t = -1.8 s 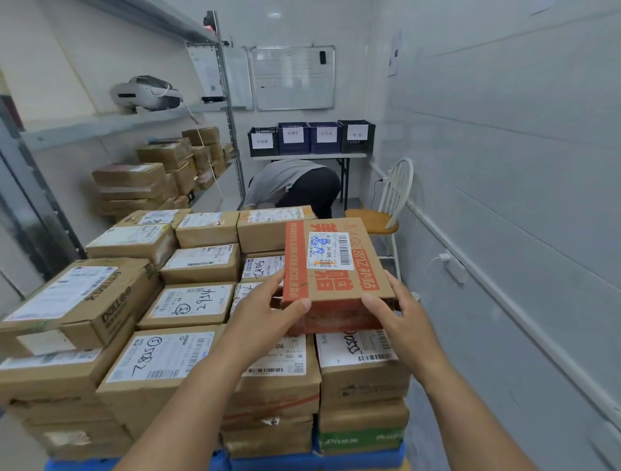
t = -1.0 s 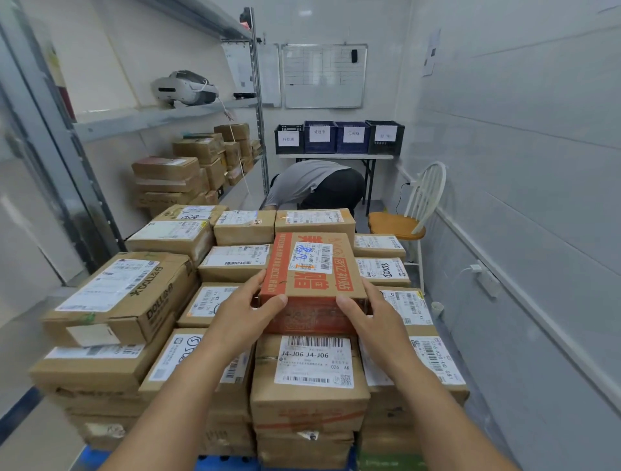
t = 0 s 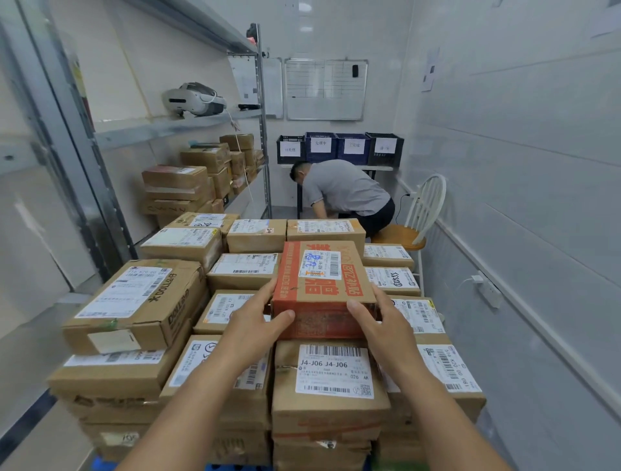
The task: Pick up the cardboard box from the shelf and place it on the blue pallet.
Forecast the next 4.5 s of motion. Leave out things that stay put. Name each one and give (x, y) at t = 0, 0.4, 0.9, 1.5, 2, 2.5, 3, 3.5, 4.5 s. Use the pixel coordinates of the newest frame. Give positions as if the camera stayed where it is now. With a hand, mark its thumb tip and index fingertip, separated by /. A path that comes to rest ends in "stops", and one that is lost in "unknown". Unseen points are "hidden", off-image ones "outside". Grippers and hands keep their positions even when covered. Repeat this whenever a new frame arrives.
left hand: (292, 308)/(286, 268) (294, 306)/(289, 268) (284, 336)/(256, 290) outside unknown
right hand: (350, 298)/(356, 274) (352, 294)/(355, 277) (340, 327)/(354, 292) outside unknown

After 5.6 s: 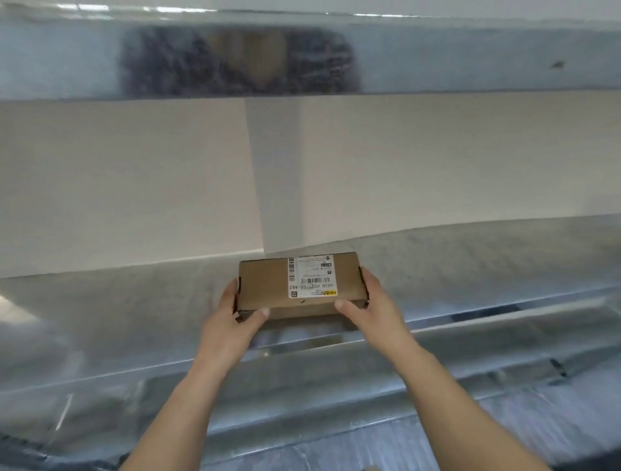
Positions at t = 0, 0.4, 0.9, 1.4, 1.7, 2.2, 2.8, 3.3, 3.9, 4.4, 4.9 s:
narrow brown box with white and yellow label: (301, 285) (387, 295) outside outside outside outside outside outside outside hidden hidden
left hand: (266, 309)/(245, 275) (342, 314)/(331, 269) (552, 343)/(527, 280) outside outside outside outside outside outside unknown
right hand: (336, 302)/(345, 270) (424, 329)/(461, 289) outside outside outside unknown

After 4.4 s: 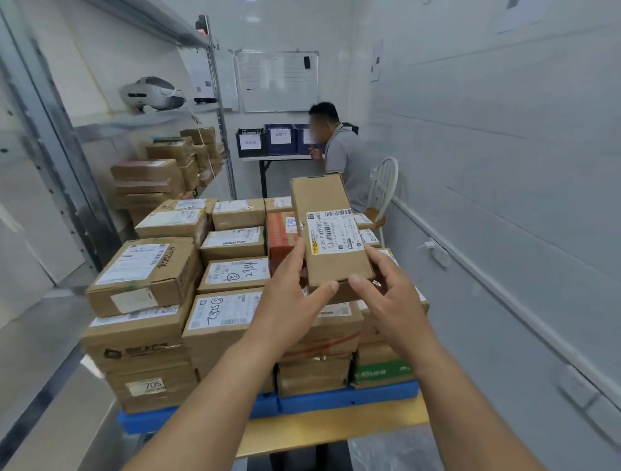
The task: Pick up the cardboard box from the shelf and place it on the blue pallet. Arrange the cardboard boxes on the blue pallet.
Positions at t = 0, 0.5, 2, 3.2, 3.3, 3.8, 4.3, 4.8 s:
narrow brown box with white and yellow label: (330, 233) (392, 211) (353, 223) stops
brown box with label marked 0555: (412, 306) (412, 306) (412, 306) (412, 306) (412, 306) (412, 306) (390, 308) (390, 309)
left hand: (336, 280)/(317, 224) (401, 234)/(392, 199) (372, 233)/(356, 205) (283, 329)/(276, 294) (282, 328)/(277, 294) (371, 320)/(364, 277) (362, 320)/(359, 292) (368, 323)/(358, 290)
right hand: (350, 273)/(354, 242) (413, 234)/(413, 214) (374, 237)/(366, 222) (349, 319)/(341, 294) (349, 320)/(341, 294) (414, 315)/(411, 272) (420, 304)/(405, 290) (413, 316)/(403, 281)

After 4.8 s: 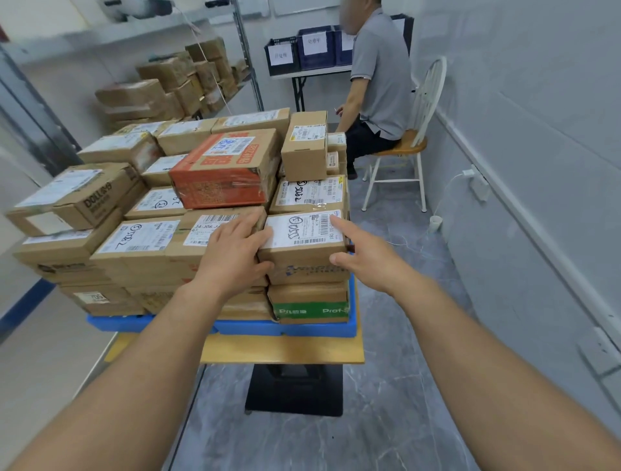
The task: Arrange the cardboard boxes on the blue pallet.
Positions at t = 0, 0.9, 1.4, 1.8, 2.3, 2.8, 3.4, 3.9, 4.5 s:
brown box with label marked 0555: (305, 245) (309, 244) (314, 236) stops
left hand: (273, 259)/(273, 222) (292, 247)/(278, 213) (322, 193)/(313, 172) (324, 192)/(314, 184) (337, 194)/(312, 186) (348, 200)/(316, 194) (354, 184)/(316, 177) (359, 172)/(323, 175) (340, 173)/(320, 161)
right hand: (329, 255)/(331, 213) (348, 264)/(351, 229) (360, 215)/(358, 200) (347, 211)/(346, 188) (363, 207)/(354, 197) (355, 213)/(348, 212) (357, 199)/(349, 194) (351, 174)/(348, 171) (348, 157)/(335, 146)

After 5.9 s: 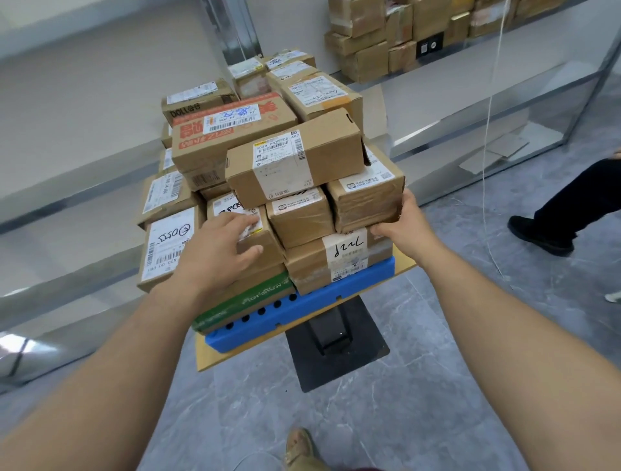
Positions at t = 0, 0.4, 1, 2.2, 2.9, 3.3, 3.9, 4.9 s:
left hand: (261, 241)/(257, 209) (259, 238)/(256, 207) (272, 189)/(263, 166) (347, 166)/(307, 132) (325, 172)/(300, 169) (393, 189)/(345, 190) (389, 202)/(336, 203) (387, 202)/(337, 199)
right hand: (370, 229)/(386, 191) (363, 234)/(404, 185) (413, 192)/(399, 172) (384, 157)/(366, 150) (379, 170)/(363, 159) (379, 183)/(365, 179) (367, 179)/(363, 175) (363, 200)/(343, 189)

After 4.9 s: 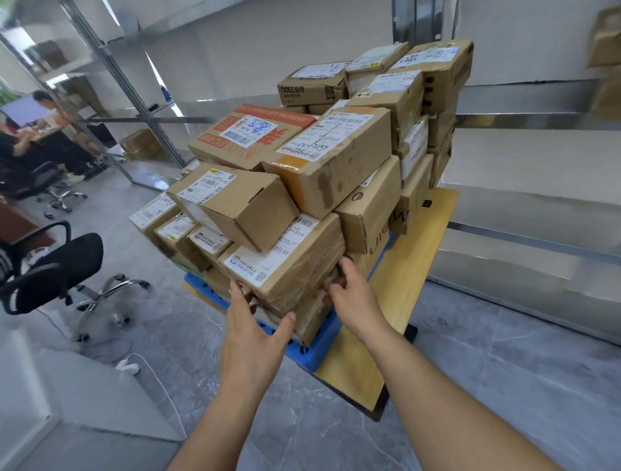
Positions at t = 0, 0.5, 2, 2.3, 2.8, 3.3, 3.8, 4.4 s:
left hand: (296, 310)/(235, 267) (291, 305)/(241, 274) (292, 314)/(272, 291) (295, 318)/(265, 289) (302, 220)/(268, 176) (355, 178)/(325, 139) (333, 176)/(320, 146) (400, 116)/(382, 80)
right hand: (328, 283)/(322, 256) (328, 281)/(323, 262) (376, 242)/(377, 225) (372, 246)/(367, 225) (383, 228)/(389, 209) (387, 218)/(391, 201) (377, 217)/(377, 200) (428, 194)/(420, 187)

